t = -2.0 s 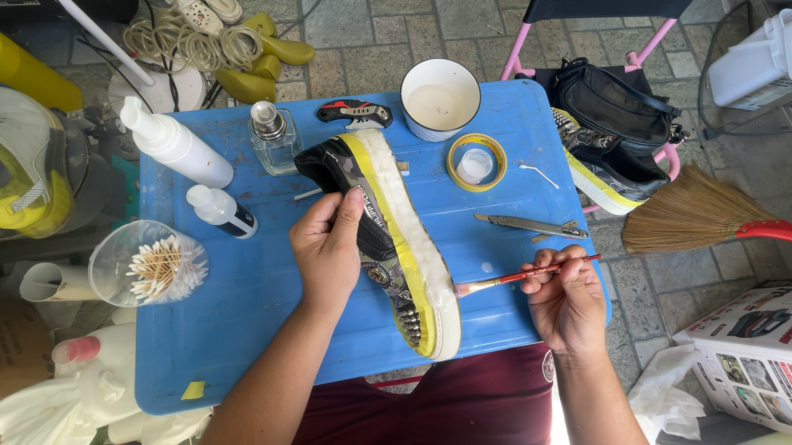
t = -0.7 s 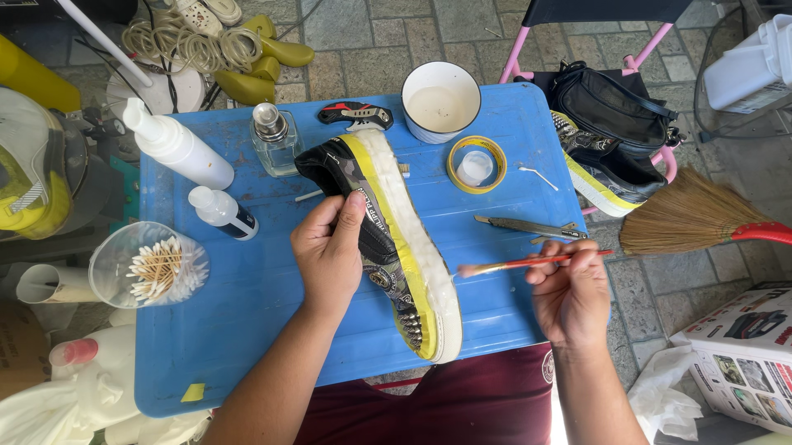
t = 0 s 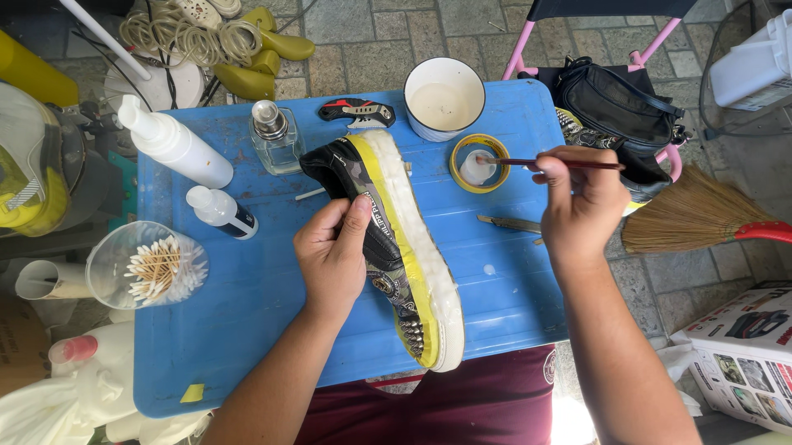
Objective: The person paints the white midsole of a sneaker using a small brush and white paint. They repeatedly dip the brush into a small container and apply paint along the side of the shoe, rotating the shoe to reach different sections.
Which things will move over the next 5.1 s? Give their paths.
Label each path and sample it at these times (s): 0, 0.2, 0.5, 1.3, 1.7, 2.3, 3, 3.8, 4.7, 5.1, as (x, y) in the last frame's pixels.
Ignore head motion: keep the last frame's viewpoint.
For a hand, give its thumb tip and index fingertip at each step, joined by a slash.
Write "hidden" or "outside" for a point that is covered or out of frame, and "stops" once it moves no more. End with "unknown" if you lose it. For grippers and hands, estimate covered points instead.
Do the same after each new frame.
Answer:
black studded sneaker with yellow-taped white sole: (390, 247) (390, 246) (391, 246) (392, 248) (388, 247) (390, 246) (390, 245) (387, 240) (387, 236) (410, 258)
small red paintbrush: (548, 163) (531, 157) (550, 150) (567, 228) (557, 311) (542, 303) (534, 299) (557, 314) (555, 289) (624, 214)
left hand: (363, 203)/(373, 211) (363, 203)/(373, 213) (365, 205)/(375, 211) (365, 204)/(375, 213) (366, 201)/(375, 213) (364, 200)/(373, 214) (361, 200)/(371, 208) (360, 199)/(370, 214) (357, 194)/(367, 206) (426, 207)/(398, 237)
right hand: (544, 155)/(560, 157) (520, 149)/(540, 151) (551, 130)/(560, 140) (628, 210)/(603, 225) (606, 316)/(595, 309) (596, 299)/(582, 292) (583, 288)/(571, 285) (609, 323)/(597, 308) (605, 278)/(588, 279) (669, 212)/(661, 214)

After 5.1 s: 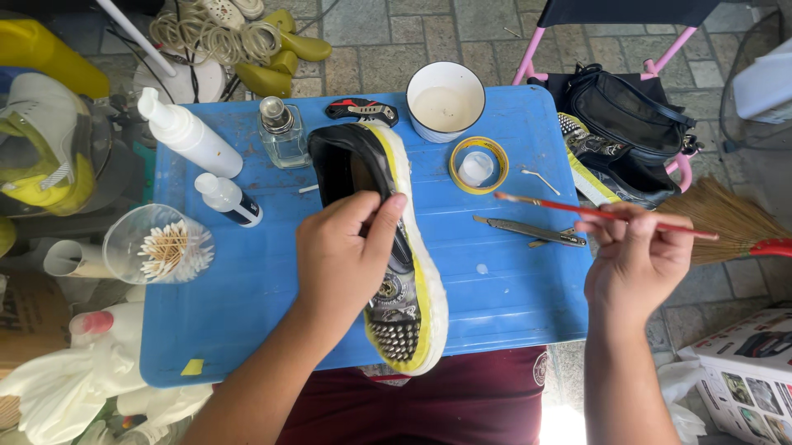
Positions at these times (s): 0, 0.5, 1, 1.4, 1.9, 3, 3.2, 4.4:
black studded sneaker with yellow-taped white sole: (386, 247) (363, 292) (369, 274) (370, 271) (369, 272) (377, 234) (376, 233) (376, 246)
small red paintbrush: (604, 215) (529, 169) (541, 149) (536, 149) (558, 150) (550, 246) (549, 243) (560, 246)
left hand: (401, 199)/(376, 227) (396, 232)/(374, 252) (401, 228)/(365, 234) (378, 270)/(352, 247) (381, 280)/(369, 244) (369, 236)/(360, 219) (365, 240)/(356, 224) (364, 282)/(344, 258)
right hand: (647, 213)/(640, 216) (520, 160)/(539, 162) (541, 129)/(552, 140) (533, 130)/(544, 139) (592, 125)/(585, 135) (606, 242)/(585, 239) (606, 237)/(585, 236) (618, 245)/(598, 243)

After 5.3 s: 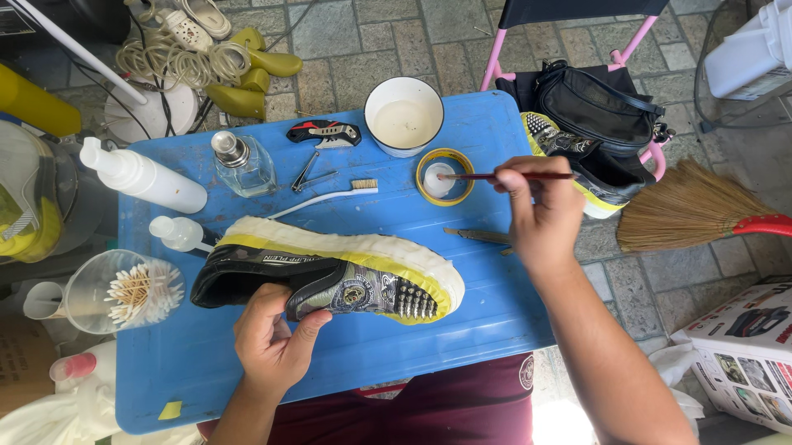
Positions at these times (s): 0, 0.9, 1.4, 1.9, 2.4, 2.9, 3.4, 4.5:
small red paintbrush: (505, 177) (534, 171) (526, 247) (525, 247) (521, 244) (540, 185) (494, 169) (511, 231)
left hand: (328, 313)/(305, 295) (328, 303)/(305, 286) (326, 298)/(305, 280) (324, 297)/(304, 281) (321, 297)/(300, 281) (318, 291)/(299, 279) (317, 290)/(299, 280) (315, 273)/(302, 259)
right hand: (505, 170)/(518, 170) (583, 151)/(568, 159) (584, 235)/(564, 235) (577, 238)/(561, 237) (570, 235)/(551, 233) (567, 177)/(570, 179) (482, 159)/(495, 161) (562, 221)/(545, 223)

